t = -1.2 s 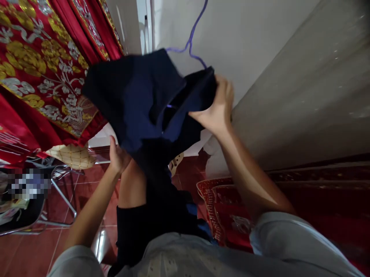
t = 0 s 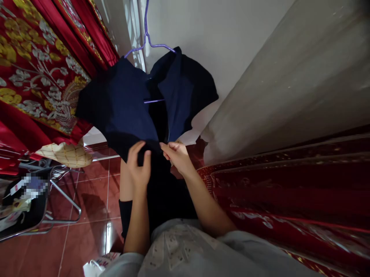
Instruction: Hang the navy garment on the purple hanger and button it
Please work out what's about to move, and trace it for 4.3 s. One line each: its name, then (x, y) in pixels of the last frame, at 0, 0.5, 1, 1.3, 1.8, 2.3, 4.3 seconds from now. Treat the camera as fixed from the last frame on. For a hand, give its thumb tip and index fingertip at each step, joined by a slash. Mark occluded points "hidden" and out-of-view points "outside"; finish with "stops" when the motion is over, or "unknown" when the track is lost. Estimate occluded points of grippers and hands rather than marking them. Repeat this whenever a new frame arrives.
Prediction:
navy garment: (147, 123) (153, 124) (147, 123) (148, 123) (154, 128) (163, 118) (165, 133)
left hand: (147, 152)/(140, 144) (157, 151)/(159, 145) (159, 151)/(160, 147) (160, 142)/(163, 139) (150, 75)/(153, 79) (113, 119)/(118, 122) unknown
right hand: (159, 143)/(165, 155) (158, 149)/(160, 152) (154, 114)/(155, 120) (150, 57)/(151, 72) (152, 98)/(157, 106) (168, 132)/(170, 139) (176, 93)/(186, 97)

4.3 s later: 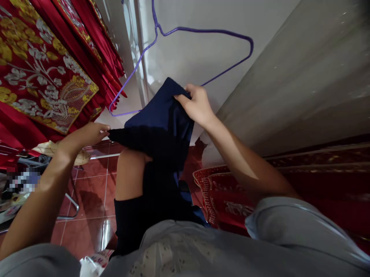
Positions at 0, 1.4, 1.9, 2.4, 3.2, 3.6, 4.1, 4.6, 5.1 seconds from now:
navy garment: (162, 135) (174, 117) (173, 113) (136, 149) (132, 129) (155, 129) (148, 128) stops
purple wire hanger: (158, 32) (143, 41) (150, 28) (75, 73) outside (134, 37) (132, 48) stops

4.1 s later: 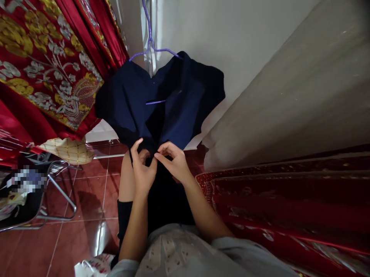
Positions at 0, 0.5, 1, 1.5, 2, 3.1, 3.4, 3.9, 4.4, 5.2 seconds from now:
left hand: (157, 154)/(144, 138) (155, 154)/(151, 152) (158, 155)/(154, 153) (155, 156)/(150, 152) (155, 156)/(150, 154) (162, 156)/(161, 157) (157, 155)/(159, 156) (160, 156)/(162, 158) (162, 158)/(162, 157) (165, 84)/(159, 77)
right hand: (154, 156)/(157, 154) (158, 151)/(158, 151) (160, 152)/(161, 152) (158, 153)/(158, 154) (158, 154)/(158, 158) (159, 141)/(162, 143) (160, 155)/(161, 155) (164, 152)/(164, 155) (165, 156)/(169, 161) (169, 61)/(170, 80)

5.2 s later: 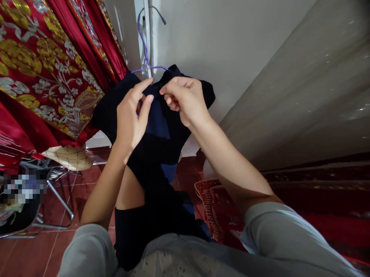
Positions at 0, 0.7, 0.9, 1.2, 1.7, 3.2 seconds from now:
navy garment: (157, 135) (152, 132) (164, 126) (158, 155) (158, 149) (174, 128)
left hand: (157, 101)/(152, 93) (108, 125)/(111, 137) unknown
right hand: (161, 80)/(163, 95) (153, 145)/(156, 147) (143, 154)/(140, 139) (148, 142)/(147, 143) (153, 110)/(149, 105) unknown

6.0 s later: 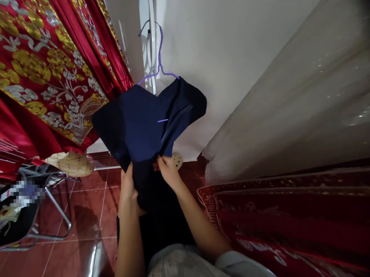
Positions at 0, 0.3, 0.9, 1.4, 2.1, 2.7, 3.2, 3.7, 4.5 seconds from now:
navy garment: (150, 138) (156, 140) (158, 140) (156, 141) (157, 139) (160, 147) (156, 135) (158, 165) (164, 146)
left hand: (134, 159)/(134, 157) (138, 166)/(133, 162) (159, 169)/(159, 162) (159, 165)/(161, 162) (164, 160)/(165, 160) (159, 96)/(155, 100) (106, 127)/(110, 135) (159, 140)/(160, 139) (116, 148)/(120, 150)
right hand: (153, 154)/(155, 168) (160, 162)/(165, 175) (161, 164)/(161, 165) (160, 164)/(158, 164) (168, 87)/(164, 91) (164, 115)/(159, 116) (155, 150)/(154, 153) (148, 150)/(150, 153) (183, 109)/(194, 113)

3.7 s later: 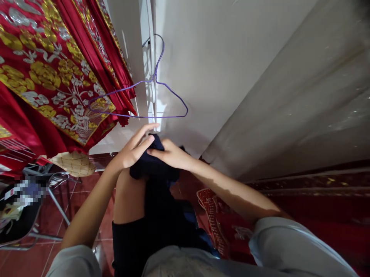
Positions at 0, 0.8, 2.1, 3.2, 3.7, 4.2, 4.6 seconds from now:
navy garment: (157, 165) (163, 148) (172, 135) (143, 169) (151, 135) (168, 143) (167, 153)
purple wire hanger: (154, 79) (154, 79) (158, 75) (111, 137) (143, 43) (153, 77) (153, 76)
left hand: (158, 142)/(159, 141) (118, 149)/(121, 151) (129, 103)/(133, 94) (113, 146)/(115, 149) (136, 137)/(141, 120) (159, 170)/(157, 171) (185, 195)/(159, 166)
right hand: (148, 151)/(149, 154) (182, 113)/(192, 117) (223, 90)/(205, 102) (173, 126)/(168, 126) (208, 70)/(193, 84) (235, 95)/(232, 93) (179, 192)/(184, 186)

